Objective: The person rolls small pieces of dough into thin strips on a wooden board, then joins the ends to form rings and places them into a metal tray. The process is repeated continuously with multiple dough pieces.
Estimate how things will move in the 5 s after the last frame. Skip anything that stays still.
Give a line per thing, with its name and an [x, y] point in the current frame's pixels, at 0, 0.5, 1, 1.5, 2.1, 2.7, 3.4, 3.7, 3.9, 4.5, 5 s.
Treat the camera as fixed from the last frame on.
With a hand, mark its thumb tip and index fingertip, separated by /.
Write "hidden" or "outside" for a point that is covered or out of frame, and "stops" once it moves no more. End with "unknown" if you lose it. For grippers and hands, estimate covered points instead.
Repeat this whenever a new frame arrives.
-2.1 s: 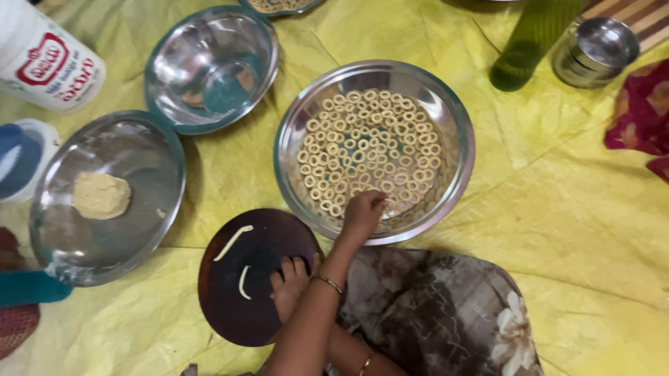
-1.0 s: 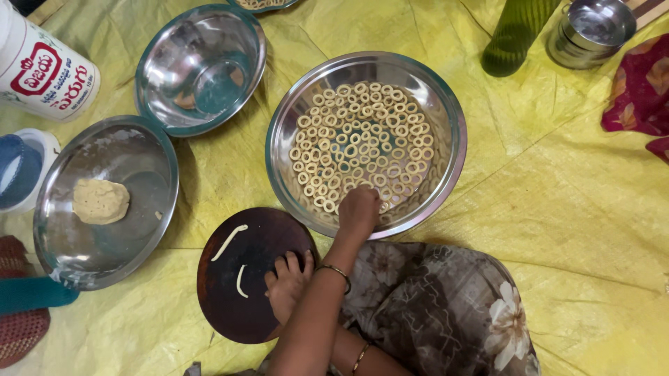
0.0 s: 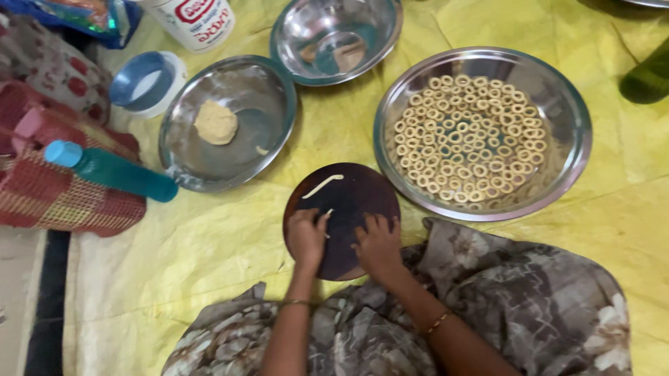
short dough strip / ring: [327, 217] [328, 220] [340, 224] [344, 232] [340, 231] [339, 233] [343, 236] [337, 234] [325, 232] [317, 234] [311, 235]
left hand: [325, 216]/[316, 211] [323, 211]/[322, 208] [335, 221]/[334, 218] [340, 224]/[338, 221] [340, 223]/[342, 224] [340, 225]/[341, 224] [346, 232]/[346, 231] [334, 232]/[338, 233] [321, 233]/[328, 231] [315, 232]/[324, 229] [310, 232]/[320, 228]
right hand: [354, 248]/[358, 231] [349, 241]/[350, 229] [357, 223]/[356, 219] [355, 223]/[355, 215] [348, 229]/[346, 225] [345, 231]/[346, 225] [348, 231]/[346, 224] [353, 226]/[351, 220] stops

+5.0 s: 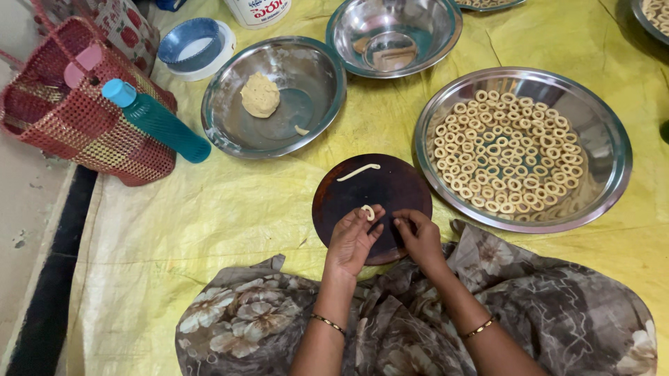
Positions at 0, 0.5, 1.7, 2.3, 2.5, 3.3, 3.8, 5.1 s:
short dough strip / ring: [367, 213] [375, 219] [376, 228] [378, 236] [384, 228] [395, 219] [389, 230] [539, 192]
left hand: [362, 212]/[370, 210] [367, 218]/[373, 220] [368, 216]/[376, 224] [368, 216]/[381, 228] [377, 221]/[380, 228] [390, 226]/[393, 221] [386, 224]/[389, 224] [372, 223]/[369, 216]
right hand: [397, 221]/[396, 215] [396, 223]/[395, 217] [399, 222]/[397, 216] [383, 235]/[379, 227] [390, 230]/[387, 224] [399, 221]/[402, 207] [395, 226]/[391, 219] [527, 194]/[535, 183]

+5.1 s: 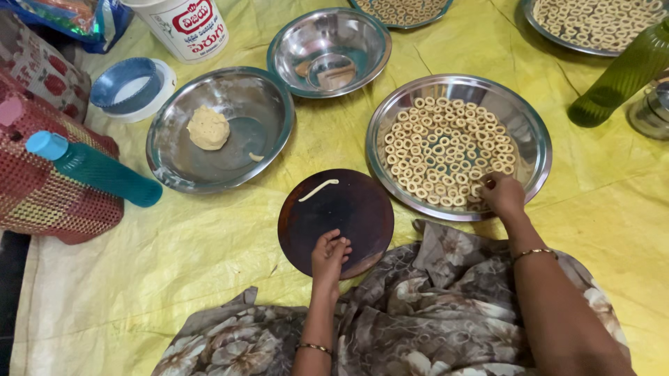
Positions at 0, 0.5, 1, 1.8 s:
left hand: [344, 238]/[340, 231] [344, 243]/[342, 237] [332, 248]/[332, 242] outside
right hand: [479, 188]/[484, 178] [470, 196]/[473, 191] [473, 183]/[478, 178] [528, 297]/[537, 288]

